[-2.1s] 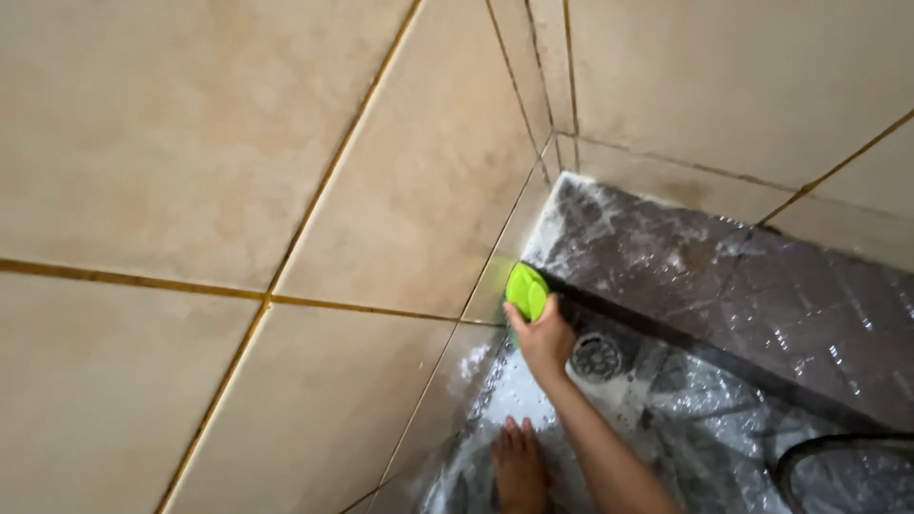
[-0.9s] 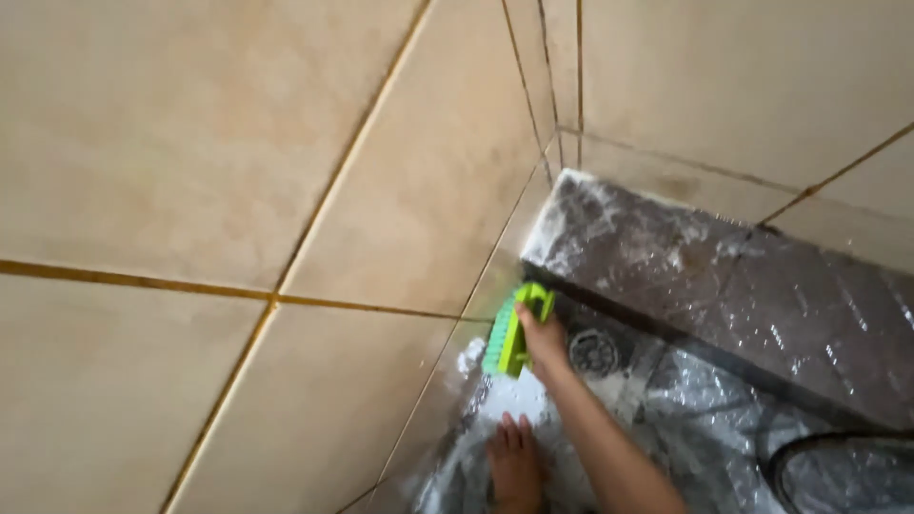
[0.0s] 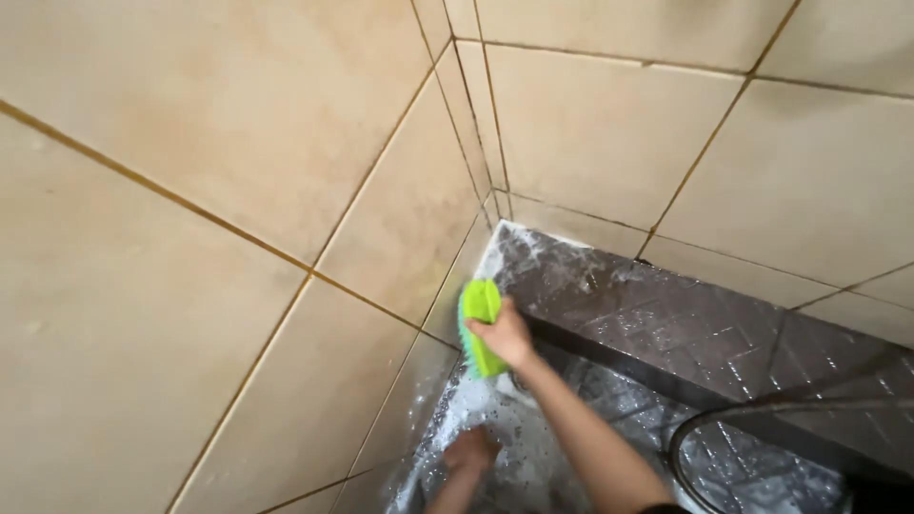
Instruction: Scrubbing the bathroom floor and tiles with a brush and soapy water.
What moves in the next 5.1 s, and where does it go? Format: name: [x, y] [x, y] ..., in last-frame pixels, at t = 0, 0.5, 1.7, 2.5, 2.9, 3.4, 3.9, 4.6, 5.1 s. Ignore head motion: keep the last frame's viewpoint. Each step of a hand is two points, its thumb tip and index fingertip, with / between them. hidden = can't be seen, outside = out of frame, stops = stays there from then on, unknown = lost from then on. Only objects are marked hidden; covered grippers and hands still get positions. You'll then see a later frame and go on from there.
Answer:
lime green scrub brush: [481, 327] [648, 285] [599, 282] [604, 276] [607, 276] [608, 287] [639, 281] [654, 285] [674, 281]
left hand: [500, 435]/[484, 427] [599, 177]/[570, 84] [572, 155]/[582, 98] [581, 150]/[601, 100] [572, 134]/[605, 94] [569, 146]/[610, 97] [571, 144]/[601, 91] [574, 134]/[602, 91] [570, 154]/[594, 80]
right hand: [476, 317]/[501, 306] [628, 283]/[629, 285] [596, 296]/[593, 285] [594, 293]/[600, 281] [594, 274]/[598, 273] [609, 300]/[606, 292] [640, 298]/[640, 283] [628, 285]/[635, 280] [654, 289]/[654, 271]

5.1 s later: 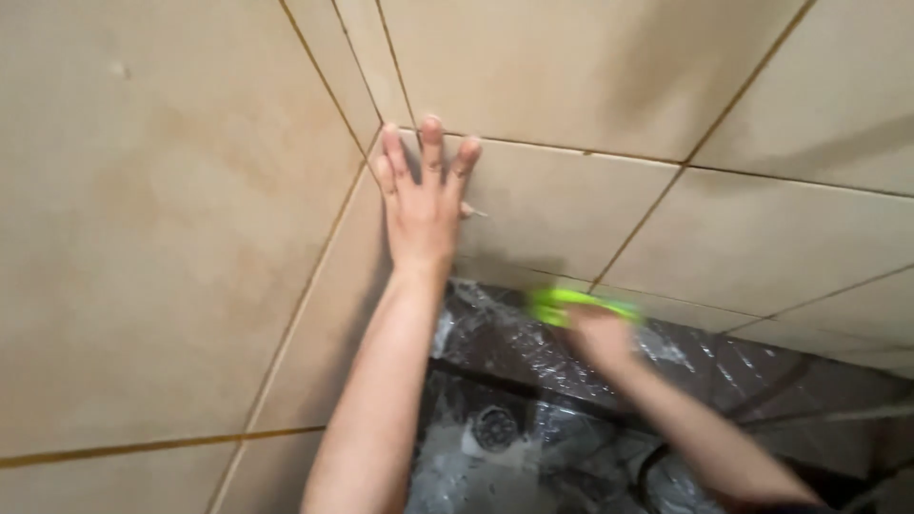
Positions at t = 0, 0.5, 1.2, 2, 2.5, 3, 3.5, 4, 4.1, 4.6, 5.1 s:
lime green scrub brush: [584, 307] [544, 284] [739, 340] [614, 319] [701, 354] [785, 361] [715, 337] [848, 366] [822, 351] [730, 329] [739, 325]
left hand: [465, 198]/[474, 129] [466, 197]/[480, 128] [459, 199]/[471, 132] [618, 349]/[597, 345] [746, 371]/[721, 356] [801, 394]/[796, 385] [775, 384]/[765, 365] [867, 393]/[848, 382] [852, 390]/[834, 369] [790, 377]/[784, 350] [780, 377]/[764, 353]
right hand: [566, 317]/[564, 298] [543, 305]/[546, 290] [680, 342]/[670, 317] [612, 350]/[628, 333] [823, 445]/[831, 428] [824, 436]/[843, 420] [830, 430]/[843, 417] [826, 424]/[847, 411] [826, 423]/[850, 407] [835, 421]/[855, 404] [842, 420]/[863, 403]

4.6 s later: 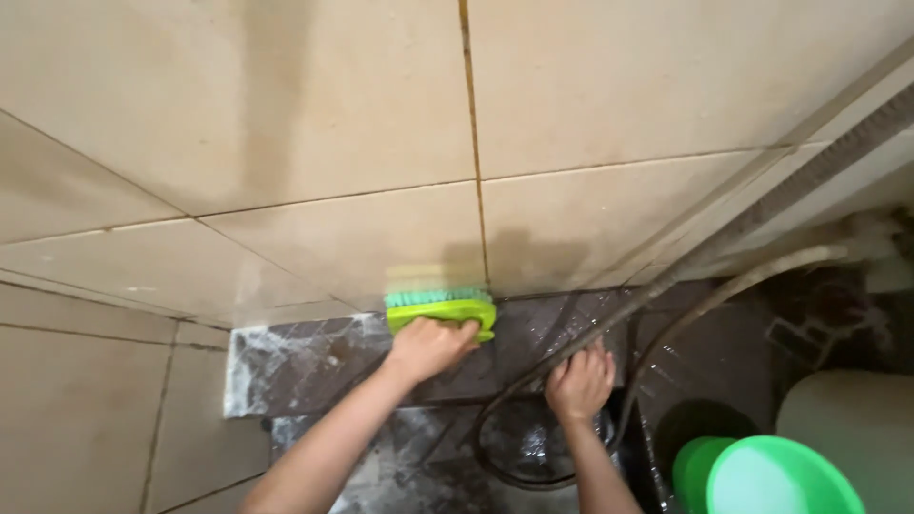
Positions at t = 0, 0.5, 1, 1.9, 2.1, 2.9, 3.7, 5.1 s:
lime green scrub brush: [441, 313] [471, 299] [500, 317] [398, 313] [279, 319] [554, 299] [485, 304] [581, 291]
left hand: [496, 339]/[494, 314] [509, 335]/[500, 315] [529, 334]/[513, 324] [421, 329]/[411, 315] [337, 324]/[324, 305] [585, 330]/[574, 309] [546, 318]/[530, 299] [619, 307]/[611, 299]
right hand: [562, 357]/[576, 336] [563, 355]/[578, 334] [564, 359]/[581, 337] [562, 348]/[579, 334] [560, 347]/[581, 337] [559, 353]/[584, 334] [556, 350]/[578, 332] [538, 341]/[563, 322]

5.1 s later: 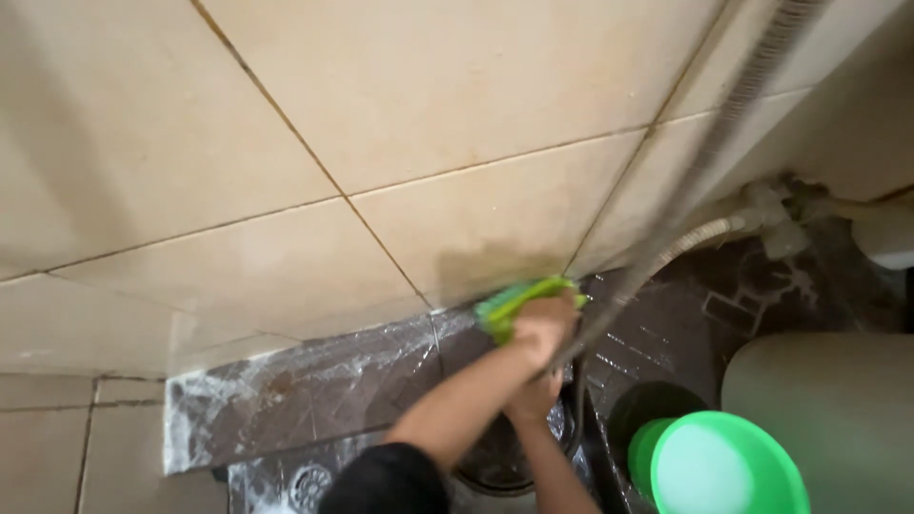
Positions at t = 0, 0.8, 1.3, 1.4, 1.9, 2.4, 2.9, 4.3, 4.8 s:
lime green scrub brush: [528, 304] [510, 315] [537, 310] [548, 301] [564, 297] [535, 313] [512, 322] [516, 461] [684, 429]
left hand: [567, 314]/[559, 307] [560, 312]/[547, 306] [581, 313]/[568, 310] [596, 310]/[588, 307] [597, 318]/[594, 316] [582, 305]/[577, 302] [548, 330]/[546, 320] [519, 443]/[529, 445] [609, 489]/[614, 487]
right hand: [495, 363]/[518, 338] [495, 370]/[519, 342] [497, 370]/[519, 343] [505, 368]/[524, 346] [501, 378]/[525, 358] [490, 375]/[515, 344] [500, 376]/[525, 347] outside/[547, 457] [691, 450]/[687, 427]

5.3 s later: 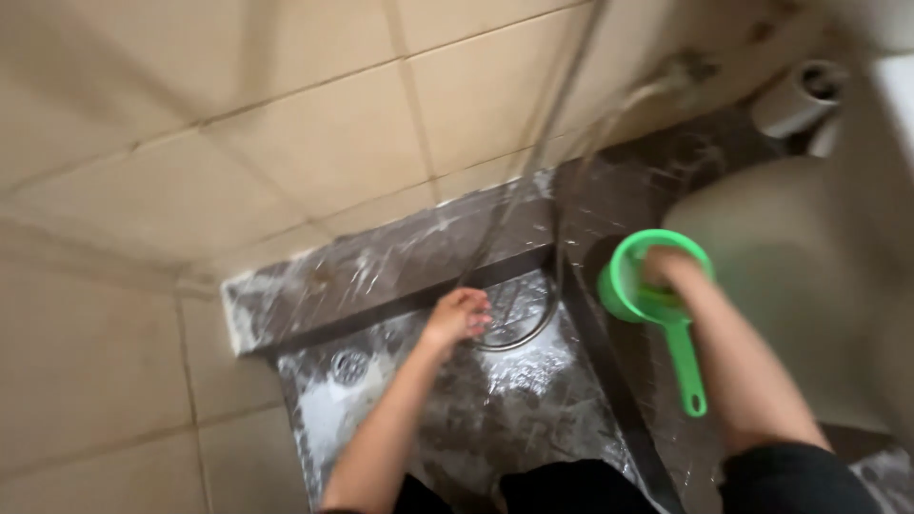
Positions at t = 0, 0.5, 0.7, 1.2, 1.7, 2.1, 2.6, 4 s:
lime green scrub brush: [657, 288] [413, 289] [287, 293] [279, 275] [295, 309] [294, 311] [266, 324] [381, 279]
left hand: [474, 296]/[481, 297] [306, 346]/[312, 344] [289, 363]/[289, 364] [270, 337]/[261, 329] [267, 310]/[265, 300] [263, 304]/[264, 299] [248, 320]/[248, 312] [363, 280]/[363, 272]
right hand: [648, 272]/[653, 264] [420, 283]/[424, 254] [295, 313]/[291, 267] [291, 295]/[294, 265] [303, 320]/[299, 293] [289, 322]/[281, 297] [255, 323]/[232, 307] [359, 295]/[346, 265]

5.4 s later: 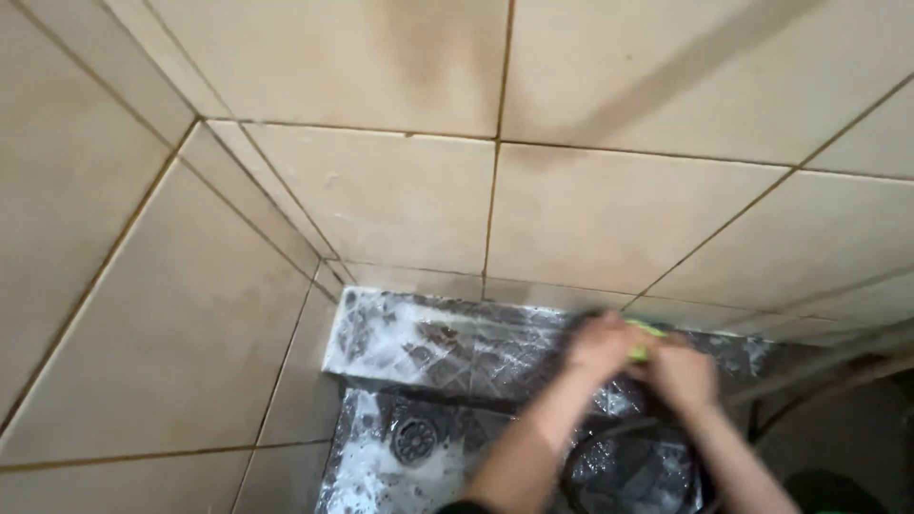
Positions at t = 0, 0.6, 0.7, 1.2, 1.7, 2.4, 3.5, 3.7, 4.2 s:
lime green scrub brush: [641, 343] [607, 366] [566, 359] [585, 358] [705, 341] [714, 332] [451, 360] [367, 331] [541, 327]
left hand: [602, 328]/[596, 326] [598, 362]/[597, 362] [596, 369]/[601, 359] [584, 353]/[570, 343] [525, 399]/[510, 386] [515, 420]/[501, 414] [395, 419]/[385, 417] [378, 424]/[370, 420] [414, 410]/[408, 407]
right hand: [590, 348]/[588, 312] [584, 388]/[601, 373] [551, 382]/[569, 366] [606, 369]/[633, 366] [666, 356]/[705, 359] [688, 348]/[731, 344] [449, 382]/[463, 342] [376, 354]/[386, 328] [532, 353]/[557, 344]

